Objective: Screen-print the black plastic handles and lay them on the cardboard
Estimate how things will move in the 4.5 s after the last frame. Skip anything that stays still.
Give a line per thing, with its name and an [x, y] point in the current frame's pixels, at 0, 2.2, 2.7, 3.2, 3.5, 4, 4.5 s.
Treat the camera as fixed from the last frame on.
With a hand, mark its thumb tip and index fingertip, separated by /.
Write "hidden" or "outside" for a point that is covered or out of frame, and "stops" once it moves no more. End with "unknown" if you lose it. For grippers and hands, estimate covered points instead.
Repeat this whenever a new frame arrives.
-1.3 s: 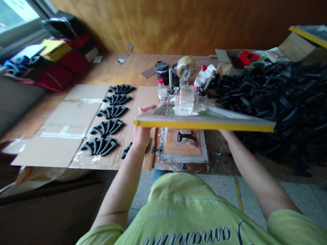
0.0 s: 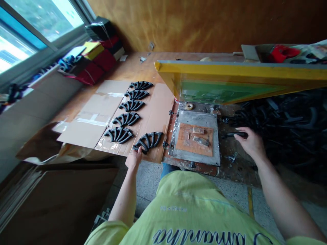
hinged screen-printing frame: [225, 82] [225, 82] [219, 98] [202, 125] [196, 134] [197, 133] [214, 101]
wooden squeegee: [205, 90] [205, 90] [205, 90] [198, 118] [199, 140] [199, 134] [207, 88]
black plastic handle: [139, 145] [152, 87] stops
black plastic handle: [236, 135] [195, 135] [196, 134] hidden hidden hidden [199, 136]
left hand: [141, 147]/[139, 149] [170, 96]/[169, 95] [164, 88]/[172, 103] unknown
right hand: [234, 136]/[234, 131] [195, 138]/[191, 131] [199, 135]/[199, 129] [199, 123]/[199, 116] [202, 140]/[198, 142] [197, 137]/[194, 136] [219, 120]/[223, 123]

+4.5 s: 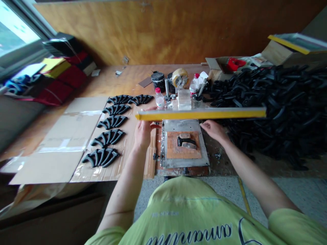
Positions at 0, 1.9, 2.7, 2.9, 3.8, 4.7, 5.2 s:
hinged screen-printing frame: [192, 112] [193, 96] [193, 96] [193, 96] [191, 115] [183, 140] [184, 140]
wooden squeegee: [184, 99] [184, 99] [184, 99] [184, 99] [184, 99] [185, 146] [182, 137]
black plastic handle: [186, 141] [146, 145] [148, 147] stops
black plastic handle: hidden [233, 130] [183, 141] [183, 142] [185, 141] stops
left hand: [145, 110]/[157, 113] [149, 147]/[147, 152] [145, 133]/[146, 139] [140, 113]/[145, 116] [137, 109]/[155, 112] [164, 150]/[162, 145] [163, 150]/[160, 145]
right hand: [201, 124]/[204, 125] [231, 132]/[233, 130] [185, 143]/[177, 140] [183, 144]/[176, 139] [213, 109]/[212, 108] [188, 145]/[187, 148] [183, 140]/[180, 138]

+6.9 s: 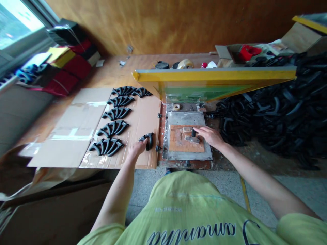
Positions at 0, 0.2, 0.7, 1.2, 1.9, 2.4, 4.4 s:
hinged screen-printing frame: [199, 84] [199, 84] [189, 134] [186, 133] [187, 133] [200, 85] [188, 133]
wooden squeegee: [187, 85] [187, 85] [187, 85] [186, 138] [185, 115] hidden [188, 113]
black plastic handle: [196, 131] [187, 135] hidden hidden hidden [188, 132] [137, 141]
left hand: [149, 140]/[147, 142] [145, 111]/[151, 112] [162, 137]/[163, 133] [166, 142]/[165, 137] [165, 140]/[162, 133] [146, 92]/[157, 94] [162, 138]/[162, 132]
right hand: [200, 133]/[194, 128] [188, 136]/[182, 134] [208, 114]/[209, 107] [193, 137]/[190, 140] [187, 118]/[184, 107] [193, 132]/[196, 132] [185, 134]/[184, 126]

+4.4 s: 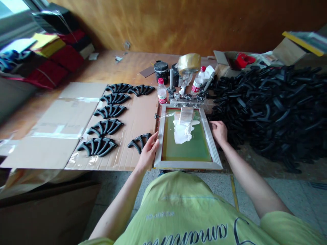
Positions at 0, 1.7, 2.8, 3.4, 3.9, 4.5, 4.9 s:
hinged screen-printing frame: [185, 135] [197, 111] [202, 87] [202, 87] [187, 134] [183, 135] [183, 135]
wooden squeegee: [186, 115] [186, 115] [186, 115] [186, 115] [186, 115] [185, 143] [185, 144]
black plastic handle: hidden [186, 136] [129, 148] stops
black plastic handle: hidden hidden [217, 133] [186, 137] hidden hidden hidden
left hand: [159, 140]/[159, 134] [145, 103]/[157, 104] [135, 148]/[137, 153] [141, 102]/[147, 103] [155, 135]/[160, 134] [162, 145]/[160, 141] [163, 145]/[161, 141]
right hand: [182, 136]/[181, 128] [200, 123]/[202, 125] [215, 135]/[215, 132] [191, 136]/[191, 137] [214, 120]/[211, 118] [188, 141]/[187, 144] [188, 141]/[183, 143]

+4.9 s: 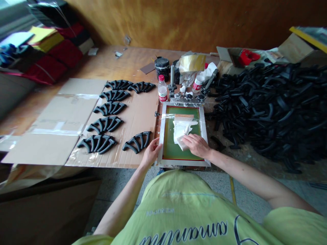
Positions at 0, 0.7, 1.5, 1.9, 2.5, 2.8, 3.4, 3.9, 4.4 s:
hinged screen-printing frame: [183, 133] [198, 112] [213, 98] [213, 98] [213, 98] [213, 98] [213, 98] [207, 94] [190, 132]
wooden squeegee: [185, 142] [190, 87] stops
black plastic handle: [148, 138] [148, 138] [148, 138] [148, 138] [146, 135] [143, 121] [147, 93] [148, 94] [150, 95]
black plastic handle: [142, 140] [142, 140] [142, 140] [142, 140] [140, 137] [138, 122] [142, 94] [143, 94] [145, 95]
black plastic handle: [136, 143] [136, 143] [136, 143] [136, 143] [131, 138] [126, 120] [135, 91] [137, 93] [140, 95]
black plastic handle: [130, 147] [130, 147] [130, 147] [130, 147] [126, 142] [121, 123] [130, 93] [132, 94] [135, 96]
black plastic handle: hidden [187, 135] [123, 155] [126, 150] [123, 149] [120, 131] [127, 98] [128, 98] [131, 98]
black plastic handle: hidden [220, 144] [216, 139] [214, 128] [182, 133] [179, 131] [179, 128] [181, 131] hidden
left hand: [162, 144]/[161, 139] [145, 102]/[158, 104] [128, 152]/[132, 155] [132, 150]/[129, 154] [147, 144]/[140, 143] [145, 131]/[140, 127] [146, 101]/[142, 98] [143, 83]/[150, 87] [157, 129]/[161, 129]

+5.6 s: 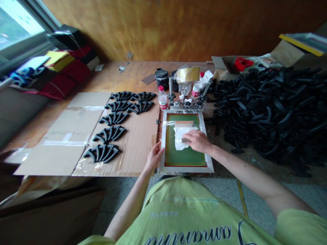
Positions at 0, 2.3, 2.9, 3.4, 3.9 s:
hinged screen-printing frame: [185, 140] [189, 139] [184, 139] [185, 139] [195, 116]
wooden squeegee: [186, 139] [184, 115] [187, 147] [187, 139] [185, 99]
left hand: [165, 148]/[162, 143] [156, 136]/[161, 137] [165, 148]/[162, 144] [164, 148]/[161, 142] [148, 108]/[159, 112]

